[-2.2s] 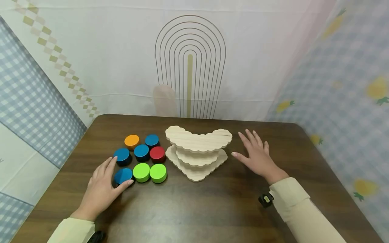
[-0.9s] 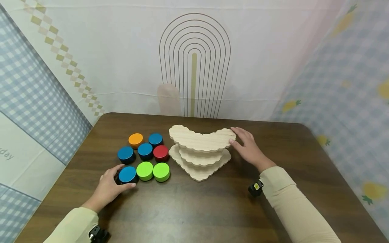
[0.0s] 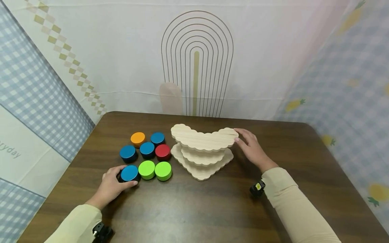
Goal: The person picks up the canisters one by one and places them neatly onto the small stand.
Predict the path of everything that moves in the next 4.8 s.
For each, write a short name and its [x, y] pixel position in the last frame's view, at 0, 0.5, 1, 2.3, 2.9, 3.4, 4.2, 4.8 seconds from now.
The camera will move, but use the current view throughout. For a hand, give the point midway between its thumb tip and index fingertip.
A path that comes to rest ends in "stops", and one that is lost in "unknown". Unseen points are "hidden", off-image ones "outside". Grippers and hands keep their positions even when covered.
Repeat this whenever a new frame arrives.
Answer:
blue round canister: [130, 175] [129, 175] [133, 163] [181, 141] [208, 131] [219, 126] [229, 129] [229, 129]
left hand: [134, 174] [132, 174] [137, 162] [186, 141] [211, 131] [222, 127] [232, 129] [232, 128]

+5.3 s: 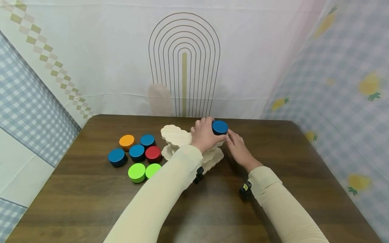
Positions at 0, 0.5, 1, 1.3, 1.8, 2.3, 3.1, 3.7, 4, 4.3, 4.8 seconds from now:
left hand: [222, 127] [211, 123] [185, 129] [165, 128] [132, 132] [119, 140] [118, 151] [121, 157] [120, 157] [120, 158] [119, 153]

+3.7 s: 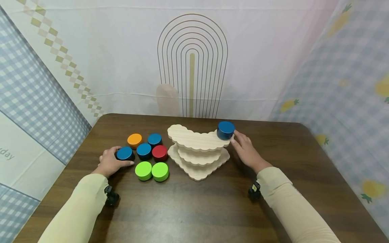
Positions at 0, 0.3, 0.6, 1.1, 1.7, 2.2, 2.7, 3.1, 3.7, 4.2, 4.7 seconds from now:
blue round canister: [125, 155] [125, 155] [125, 155] [124, 150] [128, 143] [136, 138] [151, 134] [168, 133] [190, 134] [201, 134] [211, 136]
left hand: [128, 155] [128, 155] [128, 156] [127, 151] [131, 144] [139, 138] [154, 134] [171, 134] [194, 135] [205, 136] [214, 138]

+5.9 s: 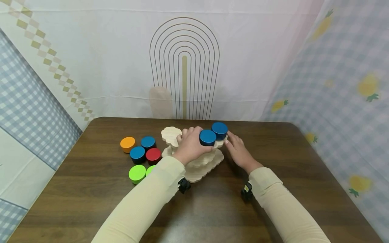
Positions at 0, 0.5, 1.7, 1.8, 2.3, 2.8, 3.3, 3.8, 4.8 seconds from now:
green round canister: [137, 174] [137, 174] [137, 174] [137, 174] [137, 174] [137, 174] [137, 174] [140, 173] [139, 166]
left hand: [210, 140] [200, 134] [156, 143] [152, 145] [142, 158] [143, 168] [142, 173] [143, 174] [142, 167]

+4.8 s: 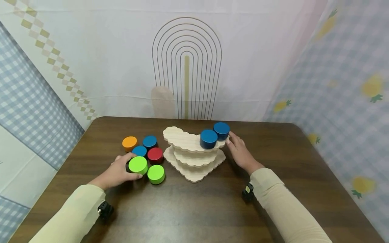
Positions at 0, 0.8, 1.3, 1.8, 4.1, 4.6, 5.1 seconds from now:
green round canister: [138, 166] [145, 150] [160, 142] [177, 138] [191, 139] stops
left hand: [143, 167] [149, 151] [164, 144] [181, 139] [189, 140] [174, 138] [161, 145]

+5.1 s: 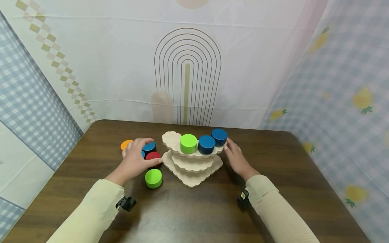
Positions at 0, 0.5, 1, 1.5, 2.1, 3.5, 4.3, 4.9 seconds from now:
green round canister: [154, 178] [154, 178] [154, 178] [154, 178] [153, 178] [154, 171] [154, 151] [159, 140]
left hand: [159, 149] [154, 163] [154, 173] [155, 178] [156, 179] [159, 172] [159, 151] [164, 140]

